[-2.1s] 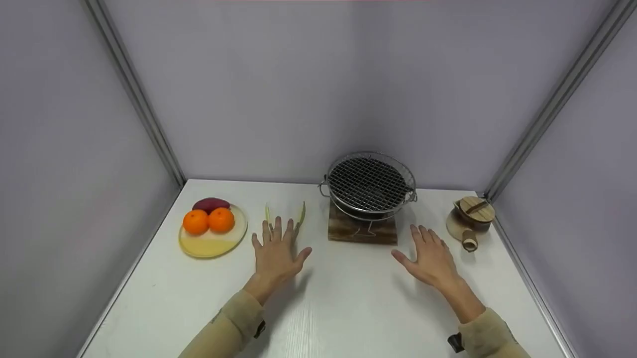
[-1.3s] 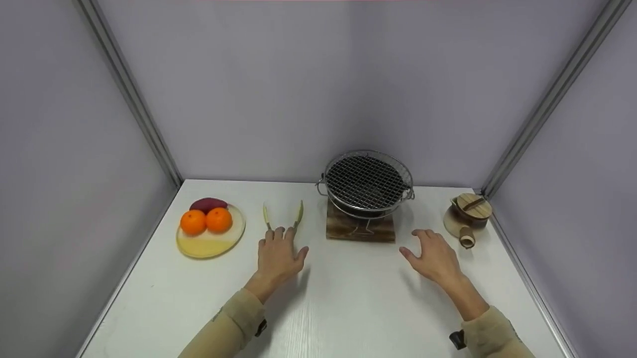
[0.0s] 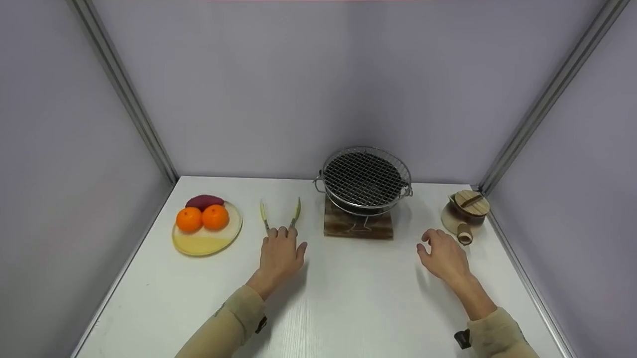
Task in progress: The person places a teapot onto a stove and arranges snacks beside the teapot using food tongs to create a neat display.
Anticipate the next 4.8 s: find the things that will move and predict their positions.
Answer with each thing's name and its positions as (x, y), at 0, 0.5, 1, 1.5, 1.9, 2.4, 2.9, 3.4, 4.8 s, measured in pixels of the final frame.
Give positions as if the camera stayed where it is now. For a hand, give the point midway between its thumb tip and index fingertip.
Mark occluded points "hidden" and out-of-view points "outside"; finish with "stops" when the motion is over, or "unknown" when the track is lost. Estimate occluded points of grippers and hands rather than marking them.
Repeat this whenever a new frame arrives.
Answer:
left hand: (298, 241) (303, 239) (307, 239) (314, 236) (320, 236) (325, 234) (329, 233) (333, 231) (335, 228)
right hand: (421, 244) (429, 243) (440, 244) (453, 242) (459, 243) (464, 241) (468, 236) (467, 232) (455, 235)

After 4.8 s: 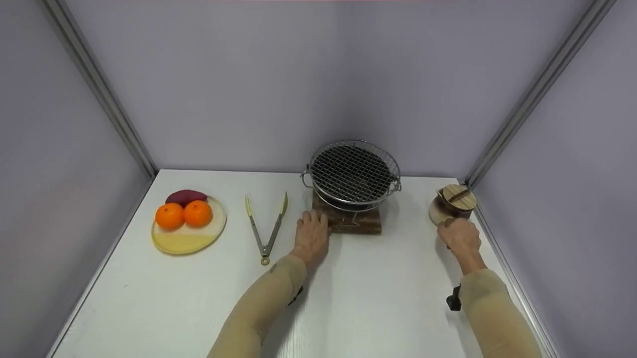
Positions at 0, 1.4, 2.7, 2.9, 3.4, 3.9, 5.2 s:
ceramic teapot with wooden lid and side handle: (453, 206) (450, 206) (446, 196) (444, 191) (436, 180) (432, 167) (396, 151)
right hand: (443, 229) (457, 230) (451, 220) (449, 216) (446, 203) (445, 192) (415, 173)

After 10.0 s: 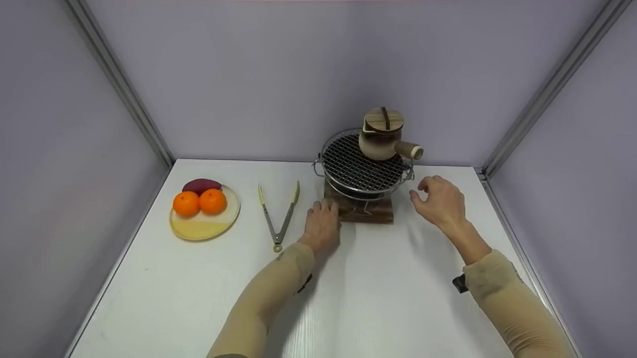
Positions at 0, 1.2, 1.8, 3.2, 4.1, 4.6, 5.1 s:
left hand: (334, 214) (319, 208) (302, 211) (276, 223) (272, 216) stops
right hand: (416, 191) (392, 213) (384, 214) (373, 216) stops

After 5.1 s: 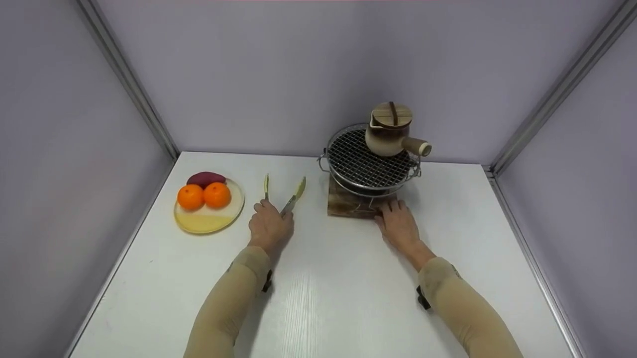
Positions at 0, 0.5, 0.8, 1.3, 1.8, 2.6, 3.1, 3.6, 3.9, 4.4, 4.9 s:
metal tongs with yellow tips: (280, 203) (279, 203) (277, 201) (277, 199) (274, 196) (258, 198) (246, 200) (231, 202) (219, 204) (201, 207) (179, 213)
left hand: (274, 209) (274, 210) (270, 209) (273, 206) (269, 202) (255, 204) (241, 207) (226, 212) (214, 216) (194, 218) (173, 225)

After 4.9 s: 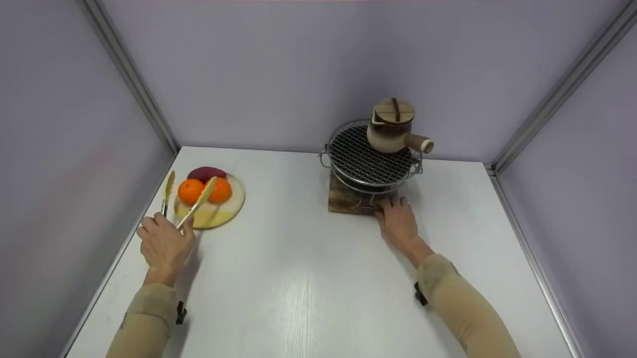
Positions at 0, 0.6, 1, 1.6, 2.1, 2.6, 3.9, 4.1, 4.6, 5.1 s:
metal tongs with yellow tips: (179, 207) (171, 212) (170, 212) (169, 215) (172, 216) (175, 216) (173, 211) (177, 207) (183, 201) (192, 196)
orange mandarin: (191, 192) (191, 192) (191, 192) (191, 192) (191, 192) (188, 191) (188, 184) (193, 180) (202, 173) (212, 167)
left hand: (173, 219) (165, 225) (163, 228) (162, 231) (164, 233) (166, 236) (164, 229) (168, 226) (175, 218) (182, 210)

